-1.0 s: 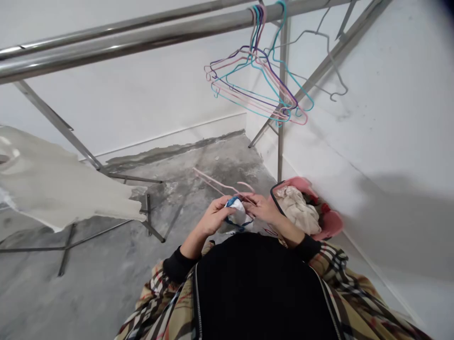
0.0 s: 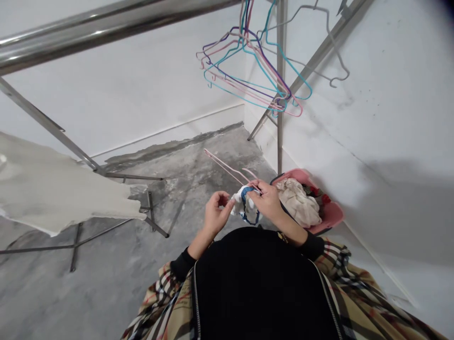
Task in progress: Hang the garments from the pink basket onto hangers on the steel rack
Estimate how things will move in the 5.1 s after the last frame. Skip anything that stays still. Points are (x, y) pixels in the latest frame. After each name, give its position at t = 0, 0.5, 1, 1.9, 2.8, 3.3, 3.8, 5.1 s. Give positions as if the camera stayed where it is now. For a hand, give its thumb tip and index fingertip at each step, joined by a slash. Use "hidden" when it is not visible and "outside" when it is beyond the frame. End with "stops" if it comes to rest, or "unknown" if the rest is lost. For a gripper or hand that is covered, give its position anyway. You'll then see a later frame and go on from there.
white top with blue collar: (246, 203) (247, 208) (232, 209) (230, 202) (225, 196) (237, 207) (240, 198) (238, 197)
pink wire hanger: (236, 174) (230, 181) (243, 181) (245, 195) (259, 186) (249, 192) (235, 188) (225, 167)
left hand: (234, 200)/(229, 197) (239, 199)/(238, 196) (225, 192)/(227, 197) (228, 199)/(228, 199) (232, 196)/(234, 189) (218, 201)/(221, 193) (204, 198)/(205, 193) (166, 183)/(164, 178)
right hand: (248, 190)/(245, 187) (243, 194)/(241, 193) (256, 189)/(255, 191) (251, 199)/(246, 202) (237, 193)/(240, 186) (251, 189)/(250, 190) (274, 181)/(268, 180) (281, 178)/(275, 183)

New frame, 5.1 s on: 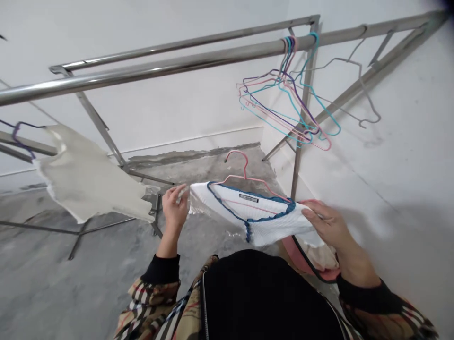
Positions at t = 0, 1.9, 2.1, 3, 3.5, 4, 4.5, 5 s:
white top with blue collar: (248, 217) (126, 170) stops
pink wire hanger: (246, 187) hidden hidden hidden hidden hidden hidden (72, 125)
cream lace top: (321, 253) (321, 253) (321, 253) (318, 218) (338, 209) (338, 199) (294, 193) (264, 203)
right hand: (304, 209)/(296, 213) (276, 236)/(271, 228) (293, 246)/(292, 238) (308, 218)/(307, 217) (311, 220)/(302, 221) (321, 234)/(305, 239) (298, 192)/(293, 181) (280, 181)/(270, 173)

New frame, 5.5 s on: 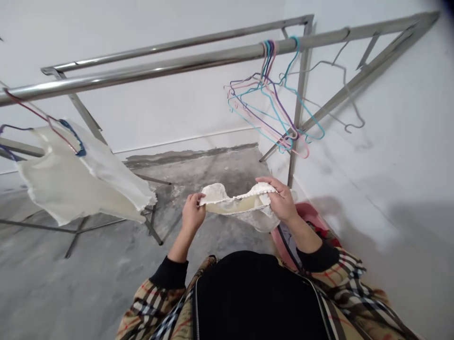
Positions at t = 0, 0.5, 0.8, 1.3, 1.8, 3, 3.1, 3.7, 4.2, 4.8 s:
cream lace top: (238, 203) (221, 230) (202, 241) (204, 237) (200, 247) (199, 240) (199, 240) (189, 226) (191, 224) (195, 231)
pale pink wire hanger: hidden (272, 111) (267, 111) (265, 113) (261, 107) (227, 94) (224, 92) (230, 211) (232, 208) (232, 207)
left hand: (205, 204)/(207, 197) (204, 225)/(205, 222) (199, 229)/(198, 228) (191, 235)/(191, 234) (192, 235)/(192, 234) (191, 230)/(192, 228) (191, 229)/(193, 227) (177, 208)/(176, 211) (177, 208)/(178, 207) (186, 212)/(187, 207)
right hand: (267, 191)/(256, 180) (288, 171)/(288, 165) (299, 151)/(302, 147) (292, 146)/(287, 149) (278, 146)/(280, 137) (273, 121)/(270, 123) (274, 125)/(272, 127) (285, 216)/(284, 219) (285, 216)/(285, 217) (280, 216)/(281, 217)

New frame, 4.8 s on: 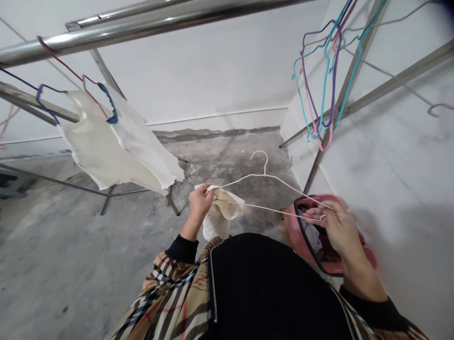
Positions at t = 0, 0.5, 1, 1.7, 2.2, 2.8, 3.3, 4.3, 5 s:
cream lace top: (221, 210) (230, 208) (240, 210) (250, 212) (247, 207) (251, 208) (255, 212) (264, 210) (257, 204)
pale pink wire hanger: (264, 191) (255, 203) (253, 199) (259, 190) (251, 200) (250, 201) (256, 207) (262, 190) (266, 187)
left hand: (212, 190)/(213, 185) (219, 186)/(221, 184) (228, 195)/(233, 185) (242, 191)/(239, 196) (236, 201)/(235, 202) (228, 200)/(227, 202) (237, 204)/(238, 205) (207, 183)/(210, 183) (197, 180)/(202, 183)
right hand: (319, 206)/(318, 207) (288, 219)/(283, 219) (283, 215)/(286, 218) (281, 202)/(284, 197) (281, 203)/(280, 196) (291, 203)/(289, 195) (289, 212)/(281, 204) (317, 210)/(313, 212) (308, 202)/(300, 199)

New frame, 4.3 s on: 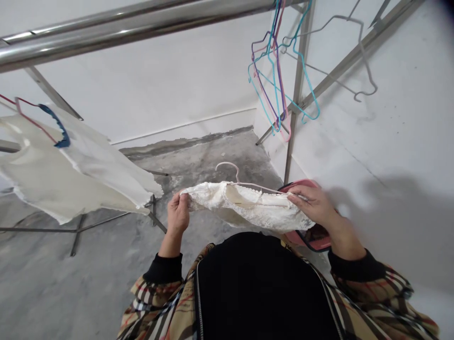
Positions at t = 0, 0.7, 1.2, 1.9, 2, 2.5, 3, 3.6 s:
cream lace top: (245, 206) (238, 202) (240, 200) (247, 206) (247, 207) (242, 210) (241, 201) (201, 143)
pale pink wire hanger: (240, 187) (242, 184) (251, 178) (242, 186) (242, 187) (245, 193) (221, 167) (143, 67)
left hand: (186, 192)/(190, 191) (174, 190)/(181, 193) (171, 190)/(179, 192) (205, 196)/(203, 186) (206, 196)/(208, 190) (206, 198)/(208, 193) (194, 188)/(182, 176) (192, 214)/(191, 206)
right hand: (288, 195)/(287, 198) (280, 190)/(273, 188) (286, 188)/(279, 185) (280, 191)/(273, 189) (279, 192)/(272, 191) (286, 193)/(275, 186) (277, 189)/(278, 197) (193, 113)/(194, 124)

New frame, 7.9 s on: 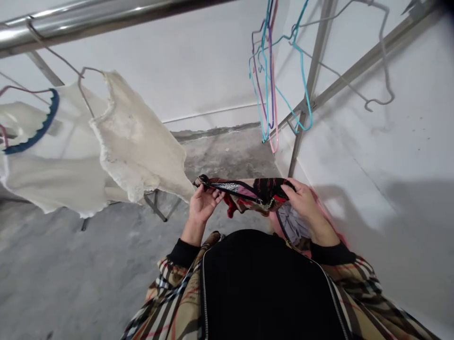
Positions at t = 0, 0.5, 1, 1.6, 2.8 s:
red and black patterned garment: (245, 194) (223, 205) (226, 207) (255, 213) (244, 206)
right hand: (280, 185)/(276, 185) (248, 222)/(242, 216) (241, 189)/(236, 188) (268, 185)/(265, 187) (291, 188)/(288, 189)

